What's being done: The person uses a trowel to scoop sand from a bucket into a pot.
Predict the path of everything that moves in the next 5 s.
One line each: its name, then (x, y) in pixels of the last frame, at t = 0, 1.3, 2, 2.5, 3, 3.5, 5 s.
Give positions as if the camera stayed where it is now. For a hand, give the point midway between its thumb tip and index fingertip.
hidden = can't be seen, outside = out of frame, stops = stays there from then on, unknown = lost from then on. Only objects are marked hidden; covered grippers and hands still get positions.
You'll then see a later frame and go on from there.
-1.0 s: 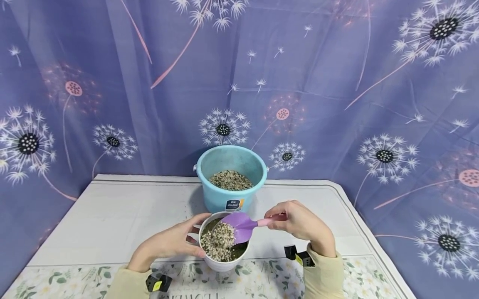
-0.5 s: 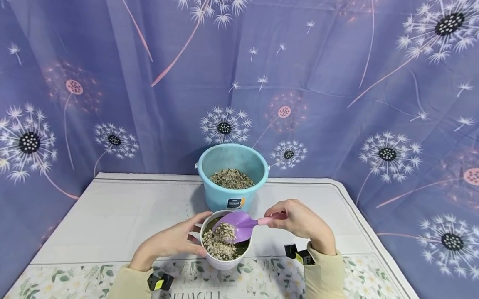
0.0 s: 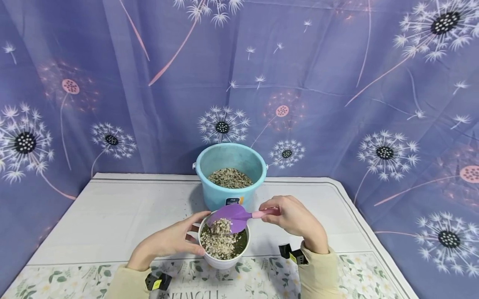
purple trowel with pink handle: (241, 217) (241, 209) (238, 207) (245, 187) (246, 174) (244, 172) (230, 174)
left hand: (210, 229) (210, 230) (209, 229) (203, 210) (196, 168) (201, 160) (202, 160)
right hand: (262, 217) (267, 208) (263, 209) (271, 196) (271, 181) (265, 174) (244, 170)

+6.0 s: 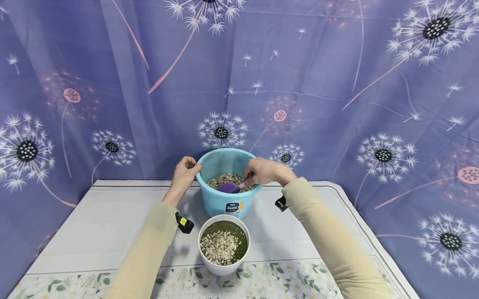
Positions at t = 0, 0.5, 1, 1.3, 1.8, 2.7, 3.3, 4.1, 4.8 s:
purple trowel with pink handle: (232, 188) (236, 180) (238, 176) (240, 174) (242, 181) (242, 219) (243, 227) stops
left hand: (201, 165) (201, 165) (201, 165) (201, 165) (195, 167) (202, 241) (210, 236) stops
right hand: (247, 187) (253, 179) (256, 176) (260, 175) (264, 183) (265, 219) (266, 227) stops

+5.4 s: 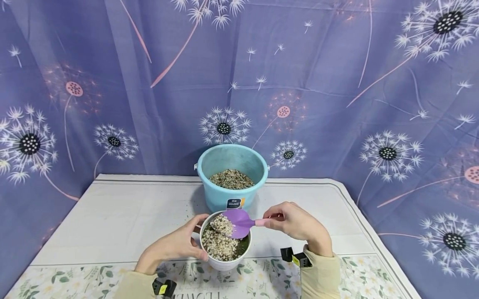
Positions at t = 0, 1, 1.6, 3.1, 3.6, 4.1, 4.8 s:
purple trowel with pink handle: (243, 223) (241, 218) (242, 214) (248, 200) (251, 175) (246, 171) (245, 172)
left hand: (213, 235) (213, 234) (213, 234) (210, 234) (205, 205) (198, 168) (203, 161)
right hand: (264, 225) (263, 221) (263, 217) (276, 209) (275, 184) (264, 174) (263, 171)

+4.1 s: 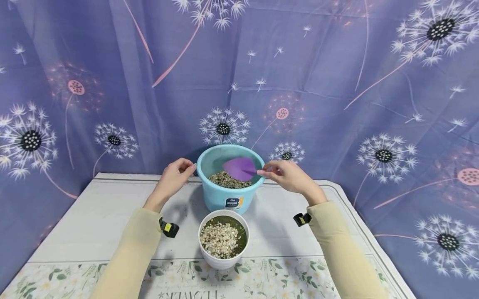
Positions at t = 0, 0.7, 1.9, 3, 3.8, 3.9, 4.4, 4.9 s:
purple trowel with pink handle: (245, 170) (244, 172) (228, 176) (233, 181) (239, 172) (240, 172) (243, 170) (246, 179)
right hand: (263, 174) (261, 171) (244, 175) (251, 181) (259, 172) (260, 172) (263, 171) (269, 178)

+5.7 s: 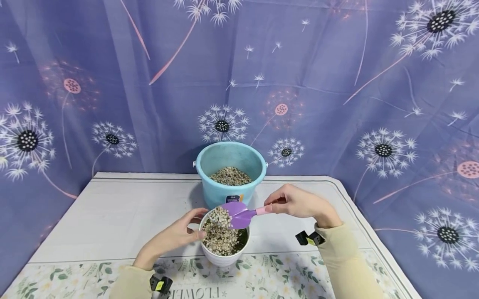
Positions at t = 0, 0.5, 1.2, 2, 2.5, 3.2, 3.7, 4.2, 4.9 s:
purple trowel with pink handle: (242, 215) (240, 221) (244, 225) (245, 224) (244, 223) (239, 222) (239, 216) (240, 211) (239, 208)
left hand: (210, 222) (217, 230) stops
right hand: (267, 211) (264, 220) (267, 223) (268, 223) (267, 222) (260, 222) (261, 216) (261, 212) (265, 208)

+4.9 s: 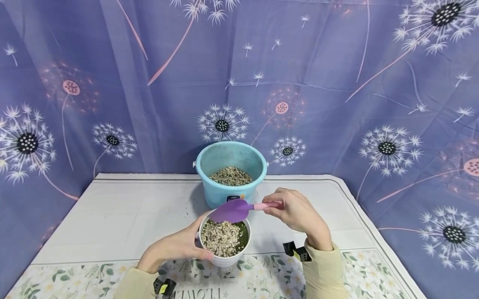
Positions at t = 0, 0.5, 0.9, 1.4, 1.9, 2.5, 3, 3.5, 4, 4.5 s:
purple trowel with pink handle: (239, 208) (240, 208) (239, 206) (239, 196) (239, 171) (237, 166) (237, 168) (236, 163) (235, 164) (230, 168)
left hand: (217, 229) (217, 230) (216, 229) (211, 218) (201, 177) (206, 159) (206, 159) (206, 163) stops
right hand: (265, 208) (266, 207) (264, 208) (267, 201) (261, 175) (252, 167) (249, 165) (251, 160) (248, 163) (247, 166)

